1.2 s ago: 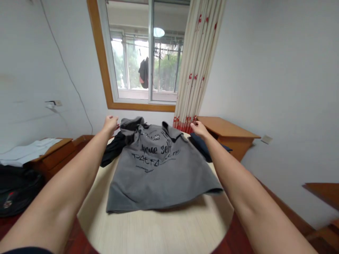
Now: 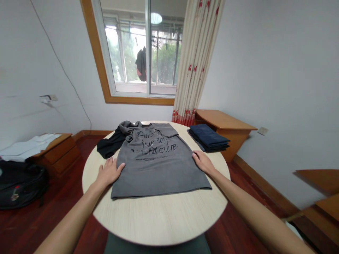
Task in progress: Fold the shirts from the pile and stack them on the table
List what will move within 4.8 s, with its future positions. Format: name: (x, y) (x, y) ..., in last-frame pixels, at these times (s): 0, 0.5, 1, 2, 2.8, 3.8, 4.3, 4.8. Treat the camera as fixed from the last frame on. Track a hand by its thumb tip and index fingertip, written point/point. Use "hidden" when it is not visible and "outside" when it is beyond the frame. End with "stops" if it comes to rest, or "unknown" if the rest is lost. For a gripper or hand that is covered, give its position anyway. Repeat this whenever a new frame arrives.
grey printed T-shirt: (155, 151) (157, 152) (156, 152) (160, 164) (161, 164) (160, 163) (161, 164) (162, 167)
left hand: (124, 164)/(118, 159) (131, 164)/(131, 166) unknown
right hand: (192, 155)/(190, 154) (195, 161)/(195, 164) (199, 161)/(198, 163) (229, 188)/(226, 181) (184, 157)/(184, 150) (169, 139)/(172, 139) (178, 128)/(179, 128) unknown

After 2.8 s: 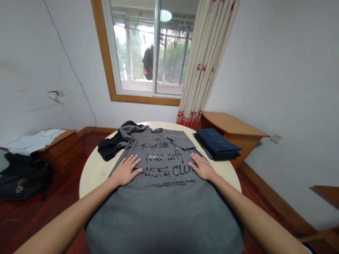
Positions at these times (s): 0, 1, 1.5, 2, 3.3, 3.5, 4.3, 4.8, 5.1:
left hand: (141, 169)/(140, 158) (133, 135)/(130, 131) (128, 124)/(126, 123) (108, 123)/(107, 123) (147, 157)/(145, 150) (143, 158)/(142, 151) (155, 179)/(156, 166) (152, 145)/(150, 139) (152, 145)/(150, 140)
right hand: (189, 163)/(189, 155) (174, 142)/(176, 142) (184, 131)/(184, 131) unknown

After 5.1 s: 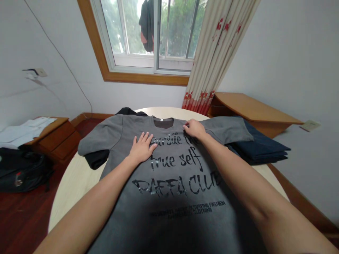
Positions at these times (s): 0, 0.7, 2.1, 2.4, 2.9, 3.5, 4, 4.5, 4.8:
left hand: (157, 144)/(153, 135) (159, 143)/(155, 136) (157, 145)/(152, 135) (156, 131)/(151, 123) (152, 126)/(147, 119) (157, 129)/(154, 120) (160, 141)/(155, 133) stops
right hand: (184, 126)/(185, 127) (176, 116)/(177, 116) (178, 138)/(181, 132) (179, 138)/(181, 132) (178, 138)/(180, 132) (193, 134)/(199, 130) (194, 129)/(196, 124) unknown

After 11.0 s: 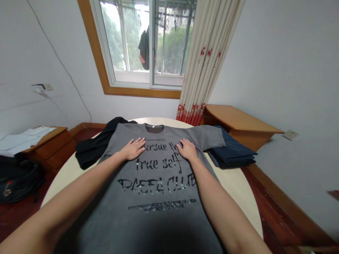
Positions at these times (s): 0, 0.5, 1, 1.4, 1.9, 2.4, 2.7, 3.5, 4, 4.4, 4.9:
left hand: (144, 148)/(145, 141) (125, 148)/(122, 140) (143, 144)/(141, 138) (142, 147)/(141, 141) (138, 144)/(141, 142) (137, 143)/(141, 143) (137, 143)/(141, 143) (137, 144)/(142, 143) (137, 144)/(142, 143) (140, 146)/(142, 143) (142, 147)/(143, 144)

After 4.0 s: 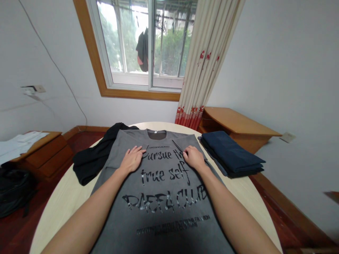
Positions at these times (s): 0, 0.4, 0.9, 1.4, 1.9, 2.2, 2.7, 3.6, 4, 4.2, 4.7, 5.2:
right hand: (184, 152)/(184, 154) (184, 150)/(184, 152) (184, 152)/(183, 153) (184, 156)/(177, 147) (183, 158)/(176, 150) (184, 152)/(184, 137) (187, 150)/(192, 135) (186, 148)/(185, 143) (199, 154)/(200, 155) (202, 153)/(201, 154) (184, 152)/(185, 146) (177, 142)/(180, 138)

